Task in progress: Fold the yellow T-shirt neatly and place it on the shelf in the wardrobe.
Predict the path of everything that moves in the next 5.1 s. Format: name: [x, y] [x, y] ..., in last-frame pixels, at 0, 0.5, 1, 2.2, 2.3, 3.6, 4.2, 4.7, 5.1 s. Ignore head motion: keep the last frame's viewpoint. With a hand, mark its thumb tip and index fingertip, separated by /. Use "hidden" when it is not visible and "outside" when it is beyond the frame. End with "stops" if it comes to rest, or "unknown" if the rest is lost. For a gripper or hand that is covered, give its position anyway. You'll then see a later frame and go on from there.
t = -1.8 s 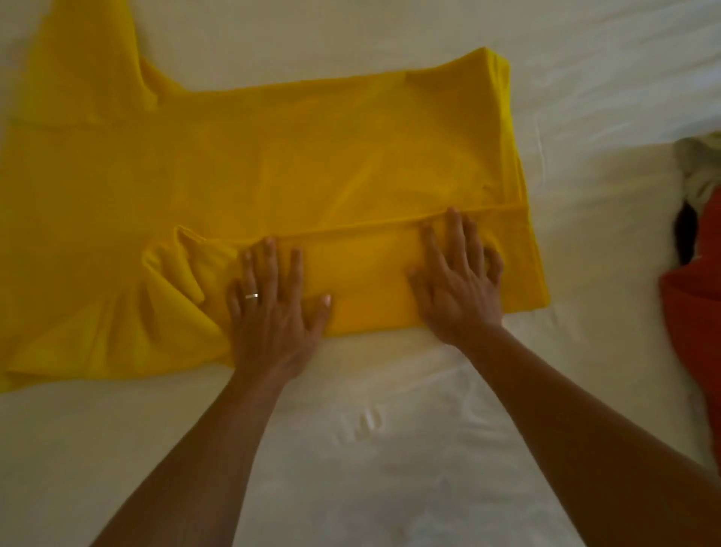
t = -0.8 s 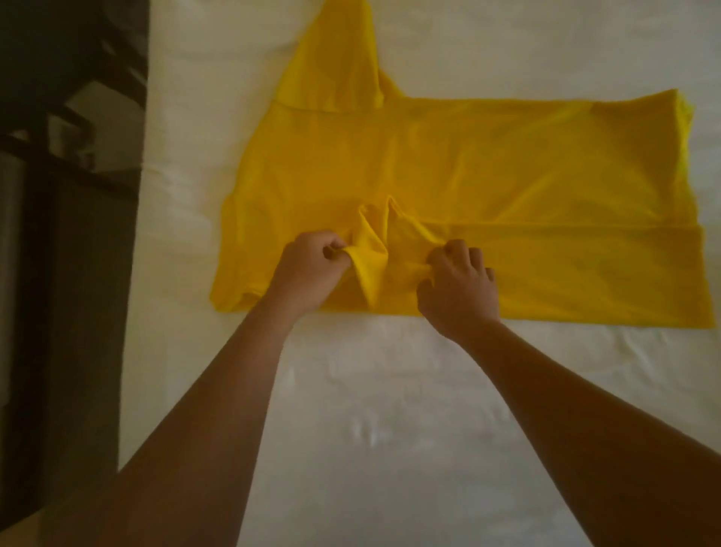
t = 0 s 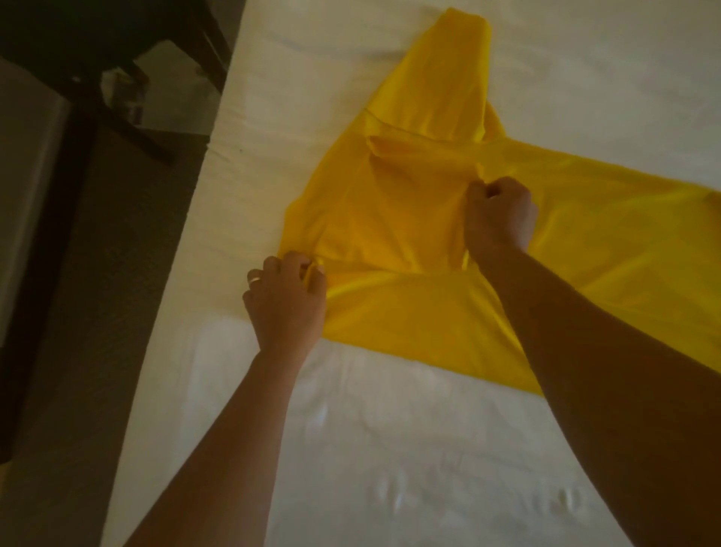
yellow T-shirt: [518, 254] [502, 257] [495, 255] [529, 261] [526, 269] [530, 276] [537, 269] [524, 261] [529, 271]
left hand: [314, 266]/[303, 269] [289, 305]/[280, 317] [260, 305]/[254, 333] [337, 298]/[319, 265] [331, 298]/[317, 278] [321, 316]/[313, 285] [382, 360]/[387, 302] [375, 338]/[404, 300] [357, 354]/[397, 313]
right hand: [483, 181]/[485, 191] [395, 239]/[403, 215] [358, 245]/[366, 205] [444, 214]/[451, 202] [463, 260]/[471, 251] [479, 361]/[480, 342] [485, 367]/[500, 303] [677, 415]/[668, 376] [697, 453]/[676, 395]

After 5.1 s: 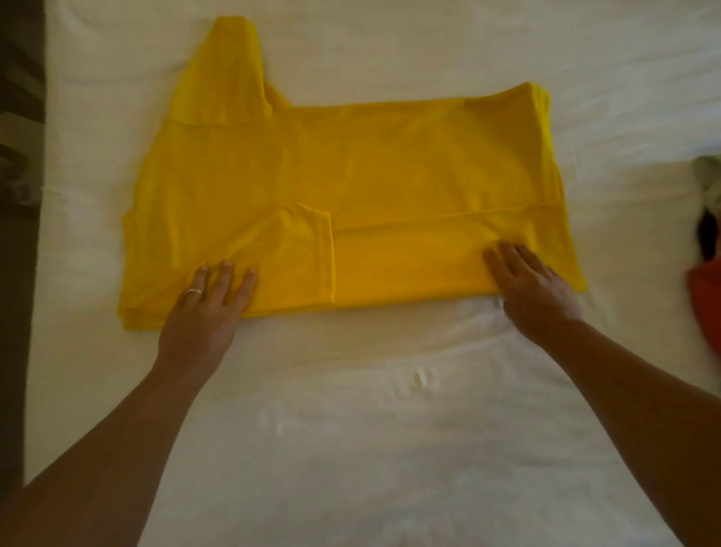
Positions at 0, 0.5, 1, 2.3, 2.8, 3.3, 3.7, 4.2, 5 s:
yellow T-shirt: [344, 205] [365, 323] [365, 322] [373, 353] [367, 362] [371, 360] [365, 360] [375, 361] [338, 377]
left hand: [221, 322]/[242, 275] [249, 457]/[264, 409] [297, 364]/[277, 357] [300, 341]/[307, 328] [338, 371]/[322, 376] [419, 338]/[390, 292] [418, 340]/[389, 292] [293, 380]/[270, 350] [147, 395]/[165, 394]
right hand: [517, 306]/[495, 267] [559, 414]/[530, 370] [527, 330]/[523, 320] [591, 311]/[585, 303] [582, 338]/[583, 330] [460, 324]/[462, 282] [522, 313]/[537, 270] [365, 294]/[372, 276] [203, 395]/[203, 379]

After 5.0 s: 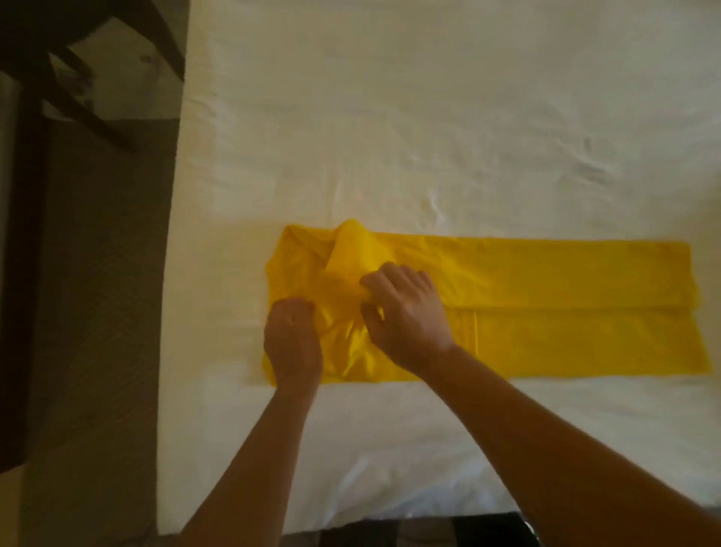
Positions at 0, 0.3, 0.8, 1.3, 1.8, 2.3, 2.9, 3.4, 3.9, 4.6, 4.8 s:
yellow T-shirt: [484, 307] [488, 311] [489, 314] [491, 319] [504, 317] [481, 308] [478, 309] [479, 313] [489, 316] [498, 308] [494, 307]
left hand: [301, 302]/[307, 306] [333, 313]/[326, 321] [329, 341]/[325, 340] [341, 364]/[335, 367] [298, 339]/[291, 345] [298, 239]/[287, 240] [330, 311]/[319, 265] [318, 320]/[310, 283] [311, 293]/[308, 282] [332, 239]/[326, 241] [329, 235]/[324, 238]
right hand: [368, 305]/[369, 290] [362, 403]/[372, 401] [427, 342]/[429, 342] [428, 376]/[430, 383] [439, 317]/[443, 322] [415, 251]/[413, 244] [368, 352]/[372, 304] [319, 410]/[350, 398] [374, 369]/[387, 384] [468, 246]/[460, 248] [471, 245]/[463, 245]

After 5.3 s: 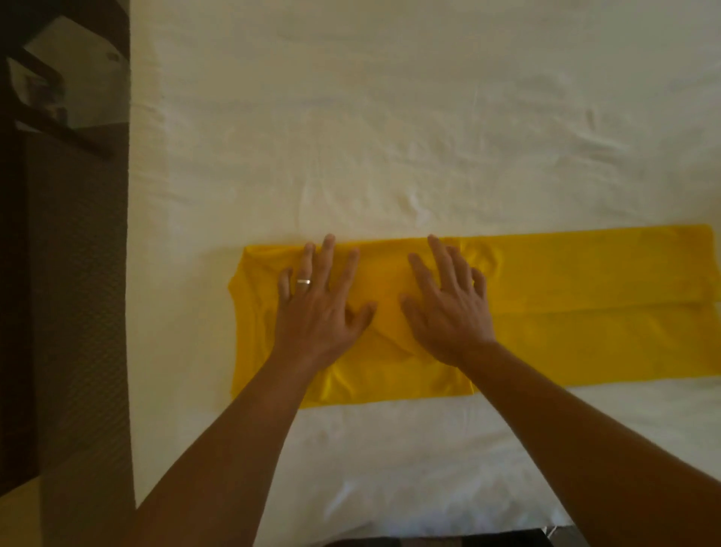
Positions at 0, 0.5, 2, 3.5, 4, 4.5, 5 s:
yellow T-shirt: [479, 314] [478, 317] [499, 318] [341, 329] [349, 328] [357, 320] [359, 323]
left hand: [371, 304]/[348, 254] [365, 305]/[340, 252] outside/[715, 354] [265, 407]/[253, 398] [295, 346]/[262, 318] [308, 304]/[275, 261] [330, 350]/[304, 303]
right hand: [405, 298]/[416, 259] [389, 320]/[404, 267] [695, 248]/[692, 240] [245, 252]/[259, 254] [370, 277]/[374, 258] [404, 296]/[418, 248] [399, 356]/[406, 302]

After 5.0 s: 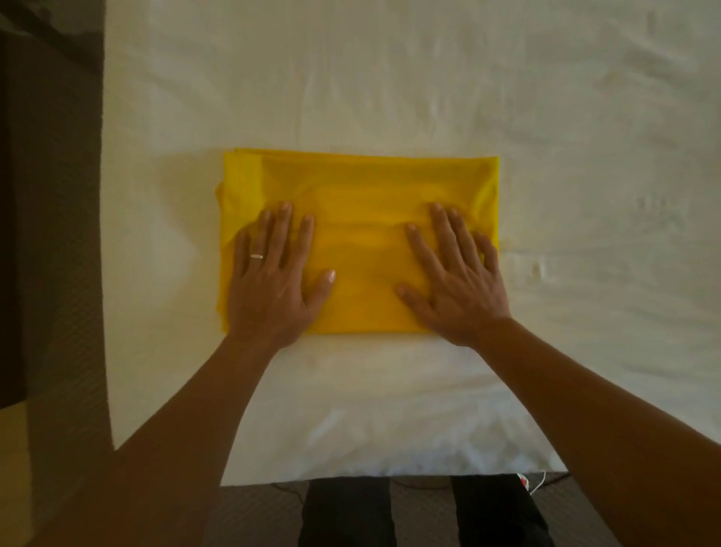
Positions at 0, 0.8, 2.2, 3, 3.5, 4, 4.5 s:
yellow T-shirt: [360, 244] [364, 242] [384, 285] [381, 280] [386, 282] [388, 279] hidden
left hand: [326, 270]/[300, 217] [288, 168]/[272, 163] [367, 308]/[335, 304] [285, 257]/[225, 253] [295, 264]/[282, 256] [231, 297]/[206, 261] unknown
right hand: [402, 283]/[415, 225] [463, 187]/[474, 177] [469, 292]/[473, 280] [492, 252]/[515, 224] [490, 257]/[494, 255] [531, 192]/[532, 180] unknown

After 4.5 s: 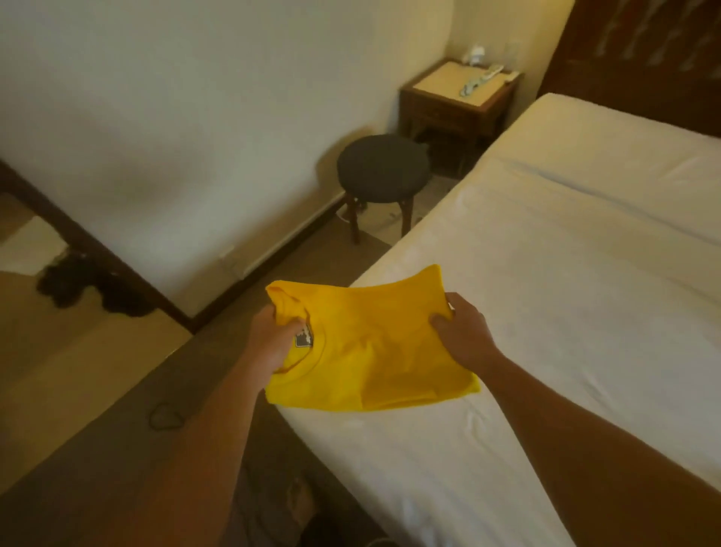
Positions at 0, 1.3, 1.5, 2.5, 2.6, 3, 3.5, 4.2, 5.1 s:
yellow T-shirt: [370, 344] outside outside outside outside outside outside outside outside
left hand: [303, 320]/[297, 310] outside outside outside outside outside outside outside outside
right hand: [435, 313]/[442, 297] [47, 260]/[52, 243] [26, 244]/[30, 228] outside outside outside outside outside outside

